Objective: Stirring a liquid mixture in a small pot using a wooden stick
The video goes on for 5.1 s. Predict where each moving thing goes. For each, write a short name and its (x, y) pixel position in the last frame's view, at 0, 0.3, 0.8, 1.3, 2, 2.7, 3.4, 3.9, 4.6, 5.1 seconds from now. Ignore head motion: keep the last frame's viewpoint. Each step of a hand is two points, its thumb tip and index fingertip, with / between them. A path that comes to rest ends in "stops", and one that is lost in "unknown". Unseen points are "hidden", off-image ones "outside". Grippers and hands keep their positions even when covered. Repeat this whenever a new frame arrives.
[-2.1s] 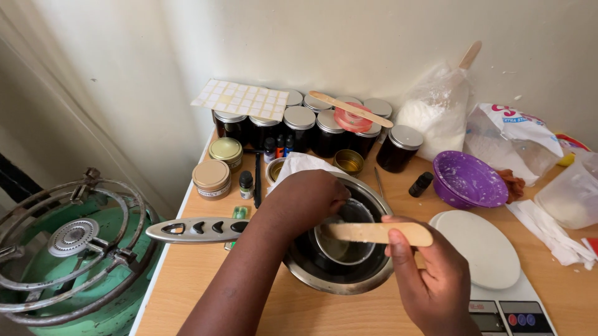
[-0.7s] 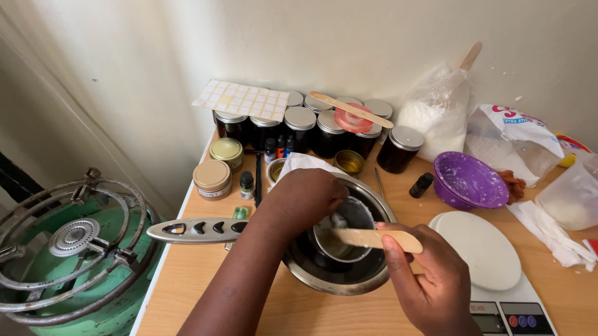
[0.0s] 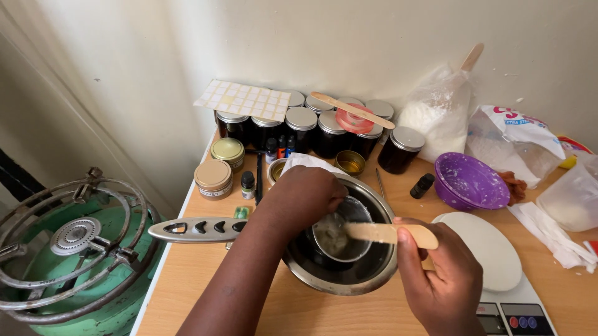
right hand: (405, 234)/(397, 220) (400, 238)/(391, 226) (401, 233)/(395, 217) (400, 236)/(394, 222) (403, 234)/(397, 216) (406, 231)/(399, 218) (394, 235)/(388, 220) (405, 233)/(398, 226) (395, 240)/(384, 230) (402, 239)/(392, 232)

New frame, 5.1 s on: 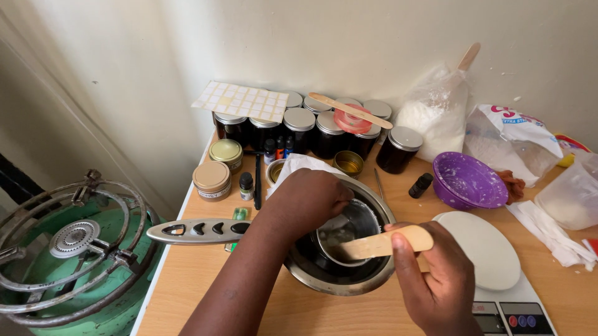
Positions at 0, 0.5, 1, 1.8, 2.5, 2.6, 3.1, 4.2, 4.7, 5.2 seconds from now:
wooden stirring stick: (385, 244) (387, 239) (390, 229) (390, 236) (397, 229) (388, 236) (396, 231) (387, 231) (391, 234) (385, 242)
right hand: (399, 238)/(390, 232) (399, 233)/(392, 223) (404, 230)/(400, 217) (402, 232)/(396, 222) (417, 229)/(412, 214) (407, 233)/(399, 221) (420, 230)/(413, 217) (402, 232)/(394, 218) (405, 233)/(399, 218) (400, 240)/(392, 228)

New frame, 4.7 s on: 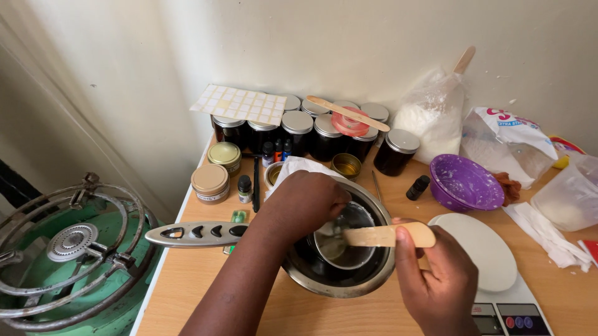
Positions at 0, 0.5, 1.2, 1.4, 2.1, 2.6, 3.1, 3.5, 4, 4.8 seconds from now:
wooden stirring stick: (389, 235) (382, 243) (382, 235) (392, 230) (395, 230) (390, 231) (402, 227) (406, 228) (394, 229) (396, 232)
right hand: (403, 234)/(396, 220) (398, 242)/(390, 230) (401, 234)/(392, 222) (407, 228)/(402, 214) (413, 227)/(407, 215) (408, 230)/(403, 216) (422, 225)/(420, 212) (426, 228)/(423, 213) (411, 228)/(408, 216) (412, 237)/(410, 227)

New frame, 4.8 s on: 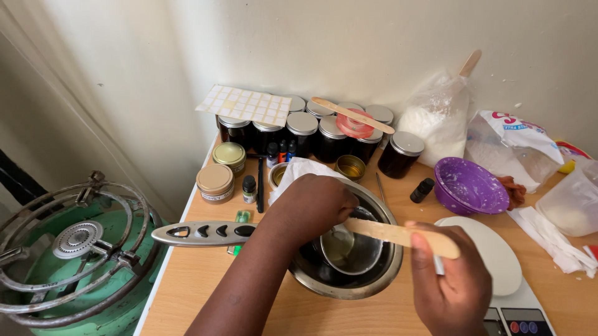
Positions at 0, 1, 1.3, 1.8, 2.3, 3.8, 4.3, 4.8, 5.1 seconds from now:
wooden stirring stick: (401, 235) (417, 230) (397, 234) (389, 238) (391, 238) (386, 242) (406, 237) (398, 233) (395, 237)
right hand: (417, 240)/(415, 230) (442, 230)/(441, 223) (415, 232)/(410, 218) (408, 238)/(399, 227) (403, 238)/(399, 228) (403, 237)/(393, 227) (424, 236)/(419, 225) (415, 233)/(411, 221) (414, 237)/(407, 222)

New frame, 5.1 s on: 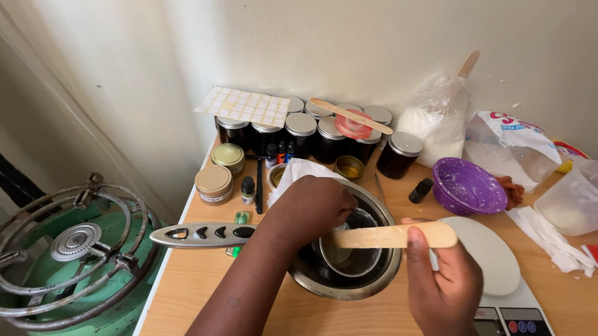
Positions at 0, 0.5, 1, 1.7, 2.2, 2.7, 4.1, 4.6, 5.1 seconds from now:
right hand: (414, 236)/(407, 222) (417, 231)/(412, 218) (409, 232)/(403, 221) (414, 234)/(409, 219) (413, 237)/(408, 224) (402, 241)/(393, 228) (410, 242)/(404, 230) (406, 240)/(400, 228) (397, 242)/(391, 230)

